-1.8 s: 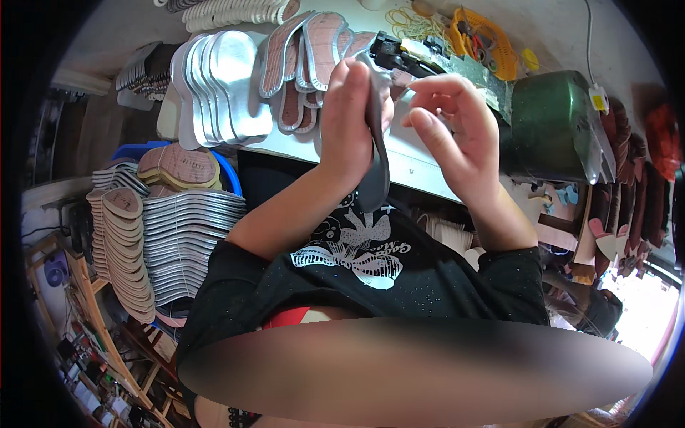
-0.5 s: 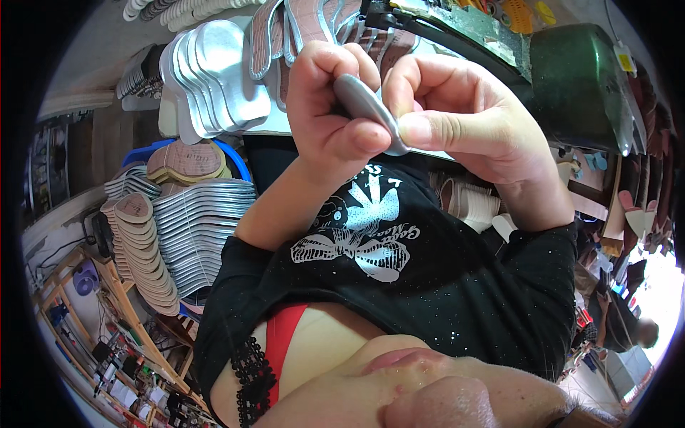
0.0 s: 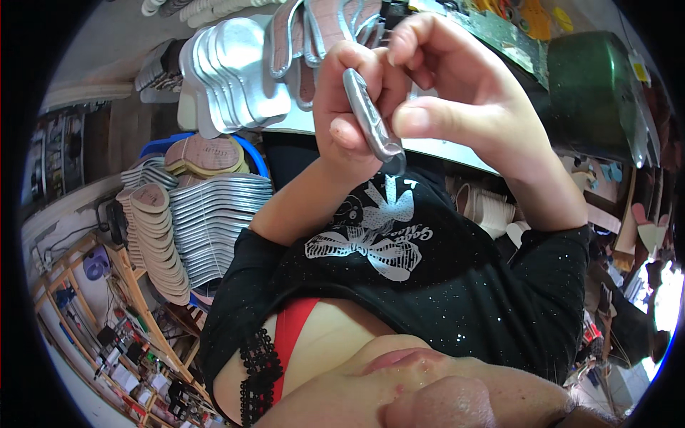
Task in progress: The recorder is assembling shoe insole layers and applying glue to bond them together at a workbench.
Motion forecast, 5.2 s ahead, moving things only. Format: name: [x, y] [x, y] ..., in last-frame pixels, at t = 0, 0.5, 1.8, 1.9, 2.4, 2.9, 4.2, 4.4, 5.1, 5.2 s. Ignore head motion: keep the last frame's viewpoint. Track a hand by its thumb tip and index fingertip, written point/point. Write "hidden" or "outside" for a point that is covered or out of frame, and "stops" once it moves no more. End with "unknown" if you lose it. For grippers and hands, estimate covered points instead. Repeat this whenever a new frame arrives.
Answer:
silver-edged brown insole: [371, 120] [369, 111] [367, 116] [379, 116] [388, 124] stops
left hand: [323, 146]/[373, 78] [317, 156]/[372, 80] [271, 85]/[416, 50] [277, 79]/[430, 46] [402, 131]/[421, 92] [404, 136]/[413, 94] [391, 132]/[402, 94] [393, 129]/[401, 102] [386, 135]/[403, 97] [387, 135]/[403, 98]
right hand: [405, 138]/[394, 58] [398, 163]/[404, 129] [381, 110]/[357, 17] [395, 97]/[379, 49] [435, 76]/[416, 61] [428, 91]/[425, 85] [427, 83]/[426, 72] [436, 76]/[433, 81] [452, 106]/[433, 90] [461, 112]/[438, 92]

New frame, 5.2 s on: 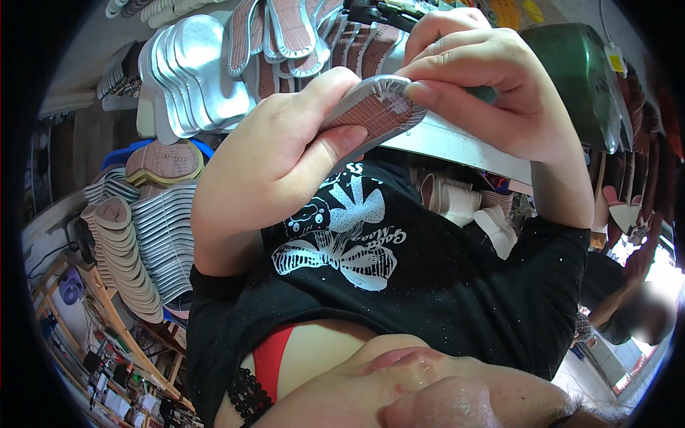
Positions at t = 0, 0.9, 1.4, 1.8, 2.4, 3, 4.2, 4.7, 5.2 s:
silver-edged brown insole: [353, 123] outside outside [267, 4] [271, 9] stops
silver-edged brown insole: [213, 70] [213, 70] [213, 70] [213, 70] [202, 84] [174, 91] [309, 14] [314, 14] [342, 7]
left hand: [349, 133]/[366, 92] outside outside outside [200, 40]/[186, 50] [170, 48]/[170, 62] outside outside outside
right hand: [431, 105]/[405, 84] [397, 17]/[378, 18] [401, 7]/[386, 12] [387, 65]/[371, 73] [292, 111]/[289, 100] [340, 101]/[335, 102] [370, 53]/[345, 42] [326, 15]/[324, 24] [350, 22]/[346, 34]

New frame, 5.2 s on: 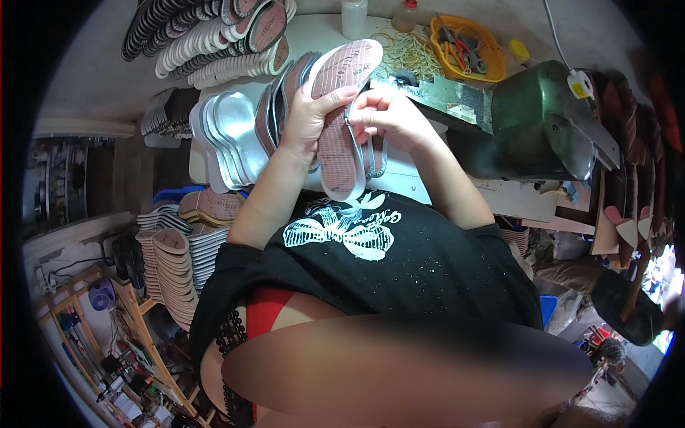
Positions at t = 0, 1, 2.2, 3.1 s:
silver-edged brown insole: [338, 120] [380, 93] [339, 82] [345, 130]
left hand: [353, 91]/[350, 71] [375, 62]/[357, 58] [368, 79]/[351, 78] [376, 83]/[359, 93]
right hand: [351, 116]/[351, 122] [388, 132]/[374, 137] [394, 87]/[371, 95] [387, 91]/[377, 93]

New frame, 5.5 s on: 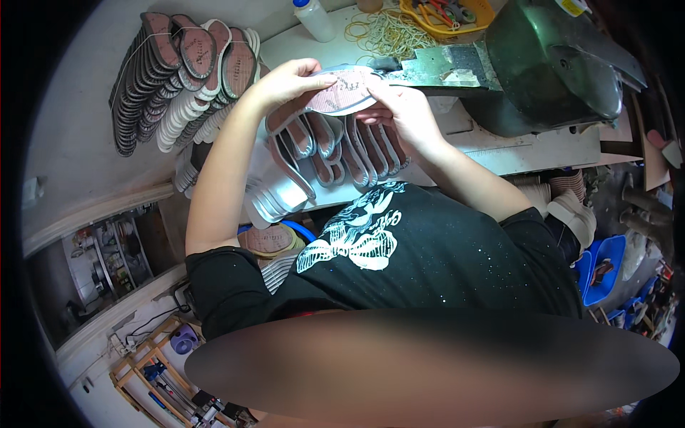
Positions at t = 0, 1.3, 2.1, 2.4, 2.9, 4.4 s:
silver-edged brown insole: [321, 98] [366, 129] [338, 98] [292, 128] [283, 140] [283, 140]
silver-edged brown insole: [281, 180] [281, 180] [281, 180] [281, 180] [269, 168] [305, 138]
left hand: [335, 80]/[322, 84] [350, 85]/[350, 107] [313, 58]/[317, 83] [258, 155]/[248, 168] [250, 160]/[243, 168] [239, 103]/[260, 82]
right hand: [374, 86]/[360, 95] [371, 137]/[371, 137] [348, 125]/[352, 141] [317, 152]/[325, 124] [342, 181]/[345, 178] [383, 184]/[377, 189]

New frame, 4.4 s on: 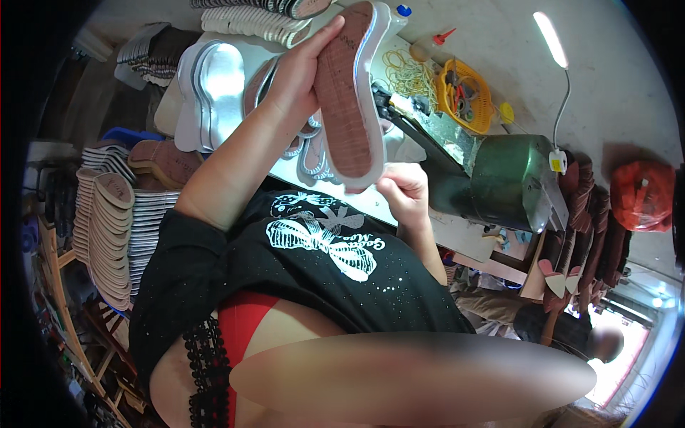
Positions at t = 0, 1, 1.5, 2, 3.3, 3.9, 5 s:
silver-edged brown insole: [346, 98] [345, 84] [370, 138] [358, 106] [401, 116] [417, 88] [404, 98]
left hand: [337, 23]/[358, 30] [321, 7]/[329, 21] [390, 72]/[401, 84] [376, 67]/[364, 60] [401, 84]/[383, 72] [400, 81]/[415, 59] [390, 95]/[366, 93]
right hand: [386, 182]/[366, 183] [360, 154]/[368, 128] [386, 132]/[380, 113] [368, 114]/[371, 124] [401, 150]/[391, 146] [398, 120]/[383, 116] [409, 107]/[382, 105]

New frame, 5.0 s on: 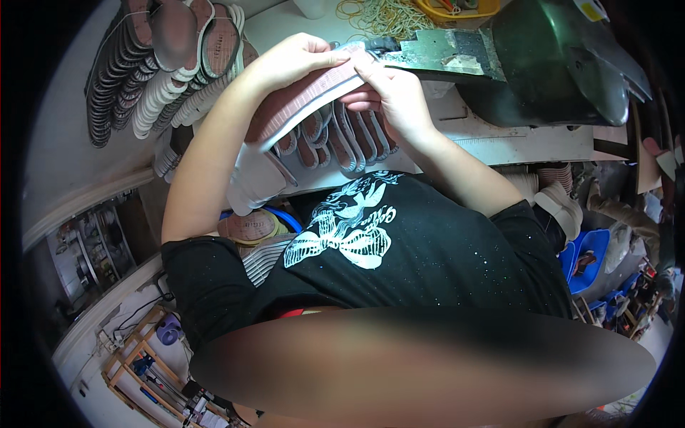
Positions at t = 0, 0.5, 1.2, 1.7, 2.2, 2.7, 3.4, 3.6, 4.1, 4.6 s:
silver-edged brown insole: [307, 98] [366, 122] [344, 77] [340, 68] [320, 61] [309, 77] [300, 81] [310, 102] [351, 120] [360, 100]
left hand: [347, 60]/[329, 75] [353, 57]/[333, 89] [341, 63]/[336, 56] [328, 50]/[303, 27] [331, 55]/[329, 49] [331, 62]/[321, 63] [324, 58]/[310, 64] [332, 68]/[318, 77] [351, 76]/[345, 97] [345, 69]/[336, 97]
right hand: [367, 61]/[348, 77] [369, 98]/[361, 104] [358, 80]/[348, 77] [350, 95]/[339, 103] [360, 67]/[345, 79] [364, 62]/[347, 66] [358, 60]/[343, 66] [361, 58]/[347, 70] [357, 86]/[356, 91] [367, 128]/[366, 132]

